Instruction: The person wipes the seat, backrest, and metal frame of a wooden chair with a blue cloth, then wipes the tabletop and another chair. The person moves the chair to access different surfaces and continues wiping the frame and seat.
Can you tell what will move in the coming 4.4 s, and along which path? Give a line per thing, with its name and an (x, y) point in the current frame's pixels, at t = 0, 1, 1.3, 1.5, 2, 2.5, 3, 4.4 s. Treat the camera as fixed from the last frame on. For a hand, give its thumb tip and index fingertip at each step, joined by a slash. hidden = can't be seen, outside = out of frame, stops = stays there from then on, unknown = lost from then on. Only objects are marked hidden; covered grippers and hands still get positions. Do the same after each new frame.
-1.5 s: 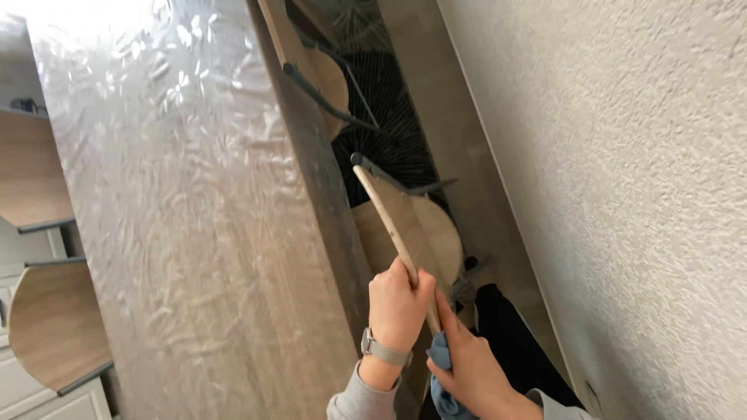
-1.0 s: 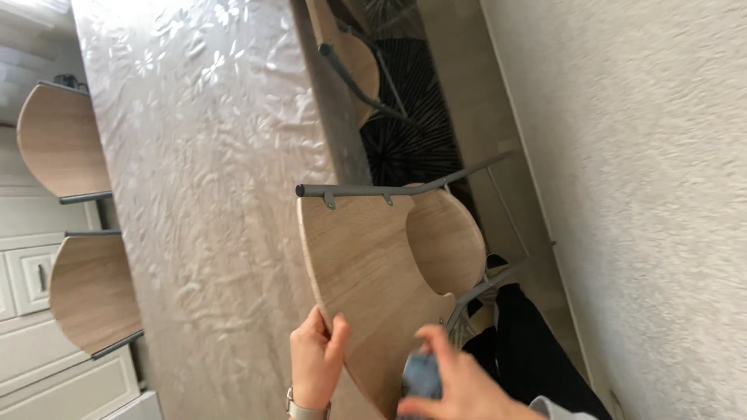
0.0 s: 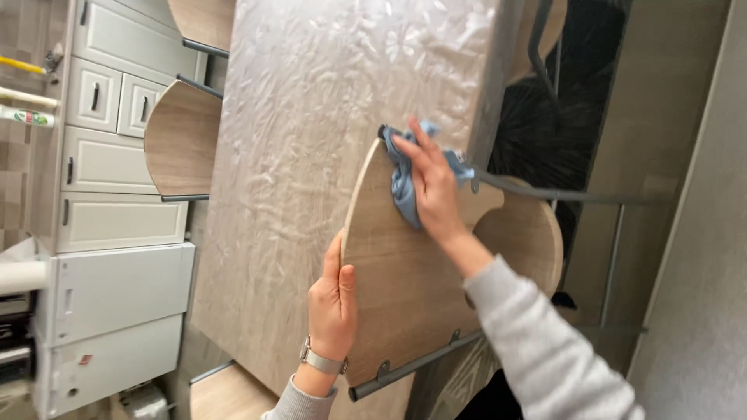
wooden chair with gray metal frame: (455, 262) (441, 260) (444, 260) (442, 267) (440, 290) (457, 269) (463, 255) (462, 236)
blue cloth: (411, 177) (413, 185) (402, 174) (416, 178) (384, 174) (420, 332) hidden (441, 256)
left hand: (346, 268)/(340, 232) (348, 276)/(347, 226) (353, 277)/(347, 226) (348, 280)/(346, 230) (345, 295)/(340, 234) (410, 334)/(405, 293) (432, 313)/(433, 282) (475, 303)/(470, 301)
right hand: (415, 162)/(394, 139) (410, 152)/(407, 141) (389, 140)/(385, 131) (410, 152)/(422, 137) (370, 168)/(378, 146) (391, 350)/(392, 316) (429, 309)/(436, 294) (451, 274)/(449, 266)

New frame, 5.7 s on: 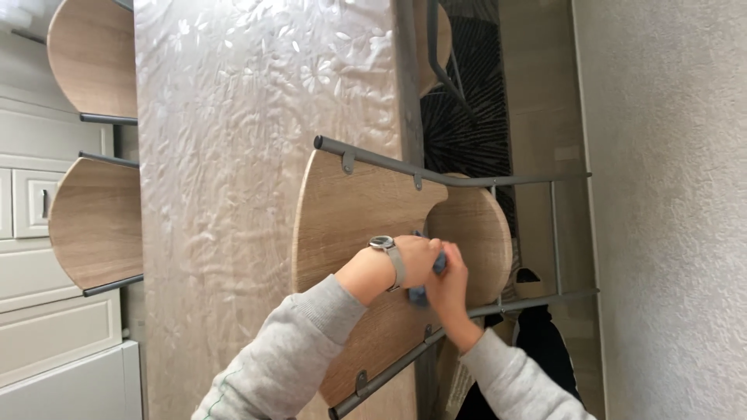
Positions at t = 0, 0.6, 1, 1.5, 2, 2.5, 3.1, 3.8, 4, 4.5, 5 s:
wooden chair with gray metal frame: (420, 239) (424, 239) (423, 241) (421, 251) (421, 246) (417, 245) (419, 253) (413, 277) (406, 280) (414, 281) (425, 276)
blue cloth: (427, 274) (429, 272) (400, 310) (422, 271) (386, 351) (456, 306) (371, 403) (412, 350) (367, 382) (419, 352) (412, 343)
left hand: (423, 269)/(431, 252) (425, 261)/(428, 246) (414, 270)/(405, 284) (415, 232)/(415, 224) (408, 226)/(409, 232) (406, 225)/(404, 227) (403, 223)/(408, 222) (329, 283)/(302, 269) (320, 287)/(299, 277) (325, 288)/(303, 273) (325, 290)/(305, 270)
right hand: (420, 265)/(428, 255) (427, 257)/(430, 246) (398, 295)/(403, 293) (419, 256)/(421, 248) (388, 365)/(383, 350) (461, 311)/(467, 305) (376, 405)/(382, 388) (411, 366)/(427, 338) (370, 401)/(376, 377) (413, 369)/(419, 350) (414, 366)/(416, 342)

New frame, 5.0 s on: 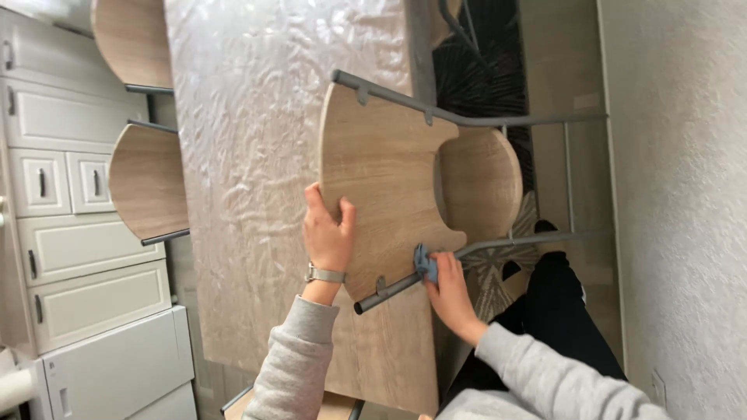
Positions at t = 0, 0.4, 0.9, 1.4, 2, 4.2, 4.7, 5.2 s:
wooden chair with gray metal frame: (431, 190) (434, 188) (433, 182) (434, 180) (437, 169) hidden hidden (431, 182)
blue cloth: (425, 264) (387, 291) (468, 266) (398, 297) (488, 241) (356, 65) (466, 129) (525, 203)
right hand: (427, 284)/(428, 262) (395, 305)/(395, 281) (462, 281)/(470, 264) (390, 301)/(391, 295) (491, 245)/(492, 237) (341, 80)/(339, 58) (472, 125)/(476, 121) (525, 190)/(528, 184)

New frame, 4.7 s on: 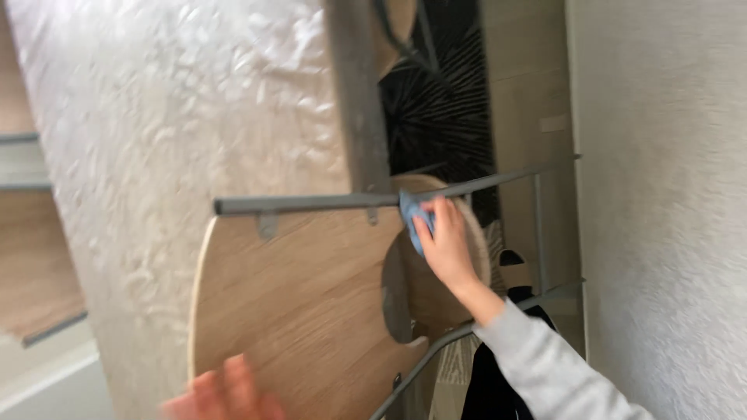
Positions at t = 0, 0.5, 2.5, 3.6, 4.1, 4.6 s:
wooden chair with gray metal frame: hidden (376, 276) (366, 264) (348, 258) (352, 257) (358, 258)
blue cloth: (414, 219) (487, 286) (504, 309) (556, 286) (531, 297) (526, 308)
right hand: (422, 215)/(427, 208) (487, 270)/(490, 259) (486, 320)/(494, 314) (576, 275)/(582, 274) (553, 287)/(556, 283) (538, 302)/(546, 301)

